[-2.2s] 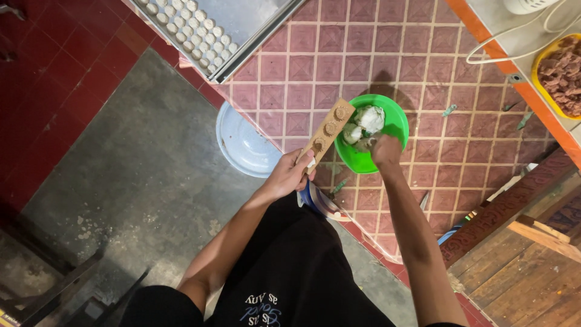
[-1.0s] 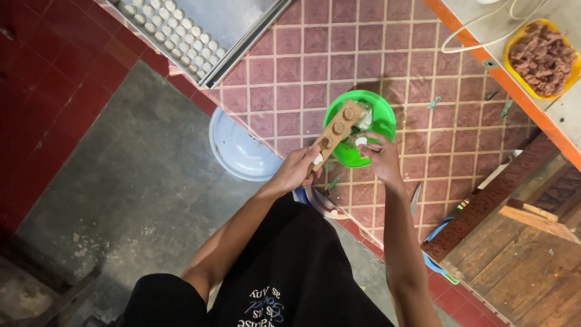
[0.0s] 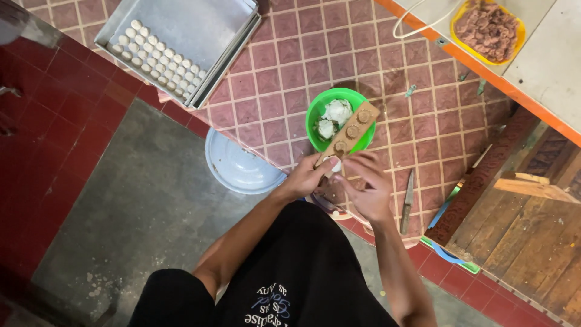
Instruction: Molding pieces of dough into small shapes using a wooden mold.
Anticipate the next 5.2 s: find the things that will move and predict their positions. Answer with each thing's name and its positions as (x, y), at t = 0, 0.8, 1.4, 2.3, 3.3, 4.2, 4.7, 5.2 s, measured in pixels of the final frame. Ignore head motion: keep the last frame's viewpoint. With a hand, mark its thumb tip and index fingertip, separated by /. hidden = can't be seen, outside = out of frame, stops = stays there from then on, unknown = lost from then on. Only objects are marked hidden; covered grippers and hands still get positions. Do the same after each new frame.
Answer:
wooden cookie mold: (347, 139) (371, 152) (384, 142) (392, 151) (382, 147) (381, 148) (378, 157) (331, 135)
small white dough piece: (335, 165) (351, 180) (364, 169) (368, 173) (361, 172) (360, 174) (356, 182) (319, 160)
left hand: (333, 160)/(340, 167) (350, 175)/(359, 162) (356, 155)/(372, 158) (371, 181)/(375, 170) (361, 164)/(371, 167) (358, 165)/(373, 164) (358, 174)/(363, 162) (316, 152)/(324, 156)
right hand: (336, 177)/(342, 161) (356, 180)/(354, 158) (377, 172)/(371, 154) (379, 174)/(372, 152) (365, 176)/(361, 156) (370, 178)/(360, 164) (366, 178)/(360, 167) (361, 166)/(358, 154)

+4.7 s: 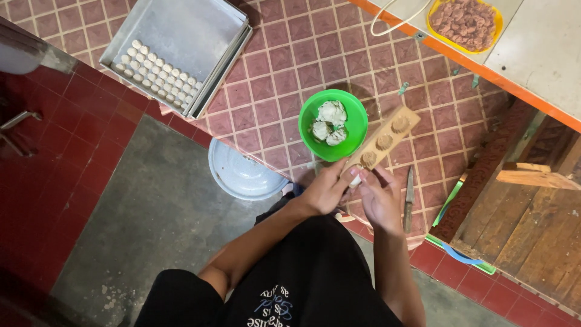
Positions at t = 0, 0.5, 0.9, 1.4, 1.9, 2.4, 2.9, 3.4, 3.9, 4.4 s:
wooden cookie mold: (375, 152) (329, 134) (273, 128) (272, 137) stops
small white dough piece: (355, 178) (319, 160) (274, 151) (272, 158) stops
left hand: (355, 170)/(360, 158) (315, 152)/(324, 155) (269, 142)/(277, 141) (265, 149)/(274, 149) (267, 148)/(277, 150) (266, 149)/(276, 149) stops
right hand: (364, 174)/(358, 163) (361, 162)/(357, 151) (353, 144)/(356, 137) (338, 141)/(344, 145) (351, 153)/(346, 142) (346, 147)/(345, 136) (357, 154)/(358, 140) (354, 157)/(351, 145) (353, 153)/(353, 146) (354, 149)/(357, 146)

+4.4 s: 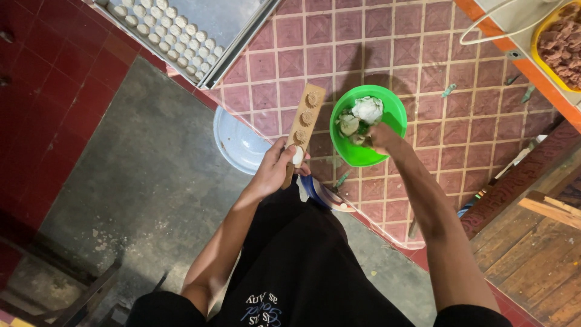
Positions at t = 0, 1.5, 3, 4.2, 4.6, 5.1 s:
wooden cookie mold: (302, 130) (304, 130) (311, 129) (323, 128) (328, 126) (343, 130)
small white dough piece: (297, 155) (298, 155) (303, 153) (312, 152) (317, 151) (327, 156)
small white dough piece: hidden hidden hidden (361, 125) (359, 127) (340, 145)
left hand: (292, 146)/(301, 145) (293, 146)/(302, 144) (300, 145)/(308, 142) (311, 142)/(317, 144) (316, 141)/(321, 143) (328, 145)/(333, 143)
right hand: (363, 145)/(366, 142) (360, 146)/(358, 140) (355, 137)/(358, 136) (358, 129)/(355, 119) (357, 135)/(353, 121) (336, 150)/(341, 139)

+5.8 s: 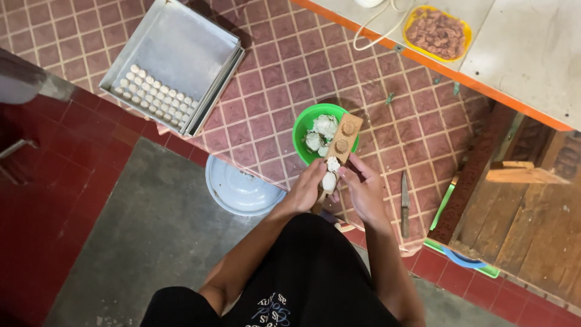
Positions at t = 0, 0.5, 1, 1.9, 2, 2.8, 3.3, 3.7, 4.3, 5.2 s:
wooden cookie mold: (338, 156) (355, 169) (366, 179) (364, 181) (363, 182) (322, 155) (278, 157) (280, 158) (281, 154) (276, 154)
small white dough piece: (329, 182) (340, 196) (353, 207) (352, 210) (350, 212) (316, 184) (278, 181) (278, 181) (279, 177) (275, 177)
small white dough piece: (333, 164) (348, 178) (359, 188) (359, 190) (357, 192) (320, 166) (279, 164) (280, 165) (282, 161) (276, 161)
left hand: (323, 163)/(336, 166) (343, 180)/(352, 170) (356, 189)/(366, 177) (352, 180)/(369, 190) (353, 180)/(366, 191) (309, 157)/(328, 171) (267, 156)/(289, 168) (268, 157)/(288, 165) (270, 154)/(288, 161) (264, 153)/(284, 166)
right hand: (341, 170)/(337, 153) (357, 186)/(353, 166) (368, 193)/(365, 173) (371, 196)/(371, 174) (370, 198)/(369, 175) (368, 166)/(372, 147) (333, 152)/(337, 140) (336, 152)/(335, 145) (338, 151)/(337, 147) (341, 149)/(343, 149)

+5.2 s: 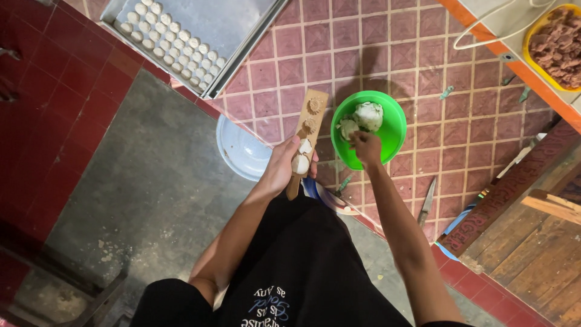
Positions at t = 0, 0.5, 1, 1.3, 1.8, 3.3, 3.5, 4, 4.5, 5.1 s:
wooden cookie mold: (307, 139) (307, 139) (306, 139) (308, 140) (305, 141) (320, 140) (322, 141) (347, 149) (367, 168) (382, 177)
small white dough piece: (300, 164) (300, 166) (300, 166) (302, 166) (298, 167) (311, 166) (315, 167) (335, 174) (353, 192) (364, 202)
small white dough piece: (305, 147) (304, 148) (304, 148) (307, 148) (302, 149) (317, 148) (320, 149) (343, 157) (357, 169) (374, 186)
small white dough piece: hidden hidden hidden hidden hidden (372, 132) (371, 131) (364, 165) (373, 178) (385, 196)
left hand: (295, 135)/(312, 155) (294, 136)/(312, 156) (293, 136)/(311, 157) (296, 136)/(314, 157) (292, 138)/(309, 157) (307, 136)/(324, 157) (311, 137)/(326, 156) (336, 145)/(349, 160) (367, 169)/(366, 179) (376, 179)/(383, 183)
right hand: (352, 134)/(353, 133) (358, 130)/(359, 128) (366, 127)/(370, 123) (364, 124)/(367, 116) (362, 133)/(359, 121) (364, 131)/(368, 126) (364, 131)/(368, 122) (366, 170)/(369, 158) (376, 188)/(378, 180) (384, 207)/(394, 194)

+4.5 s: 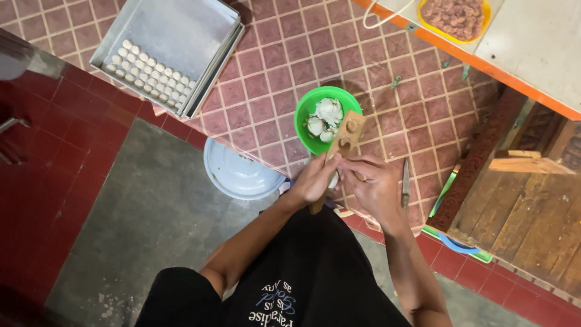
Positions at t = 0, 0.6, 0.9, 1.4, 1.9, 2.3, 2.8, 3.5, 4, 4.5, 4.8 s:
wooden cookie mold: (340, 155) (354, 160) (363, 166) (371, 170) (369, 167) (368, 166) (374, 170) (368, 163) (280, 128) (262, 128) (259, 126)
small white dough piece: (332, 180) (343, 187) (350, 194) (355, 201) (356, 200) (357, 198) (361, 200) (354, 196) (278, 157) (262, 155) (258, 153)
small white dough piece: (332, 159) (350, 169) (359, 175) (363, 180) (363, 179) (364, 179) (368, 180) (361, 173) (275, 136) (258, 138) (256, 136)
small white dough piece: (342, 160) (355, 173) hidden hidden hidden hidden hidden hidden hidden hidden hidden
left hand: (337, 155)/(344, 166) (348, 162)/(358, 166) (359, 172)/(369, 164) (364, 182)/(373, 174) (367, 175)/(371, 172) (355, 165)/(368, 178) (370, 174)/(372, 168) (363, 170)/(375, 170) (279, 132)/(290, 139) (260, 131)/(271, 136) (257, 128)/(269, 132)
right hand: (344, 168)/(343, 159) (358, 185)/(361, 169) (366, 177)/(363, 158) (368, 185)/(363, 163) (368, 182)/(364, 162) (381, 180)/(373, 159) (376, 179)/(373, 164) (369, 182)/(369, 156) (355, 150)/(352, 138) (335, 129)/(354, 116) (338, 130)/(356, 112)

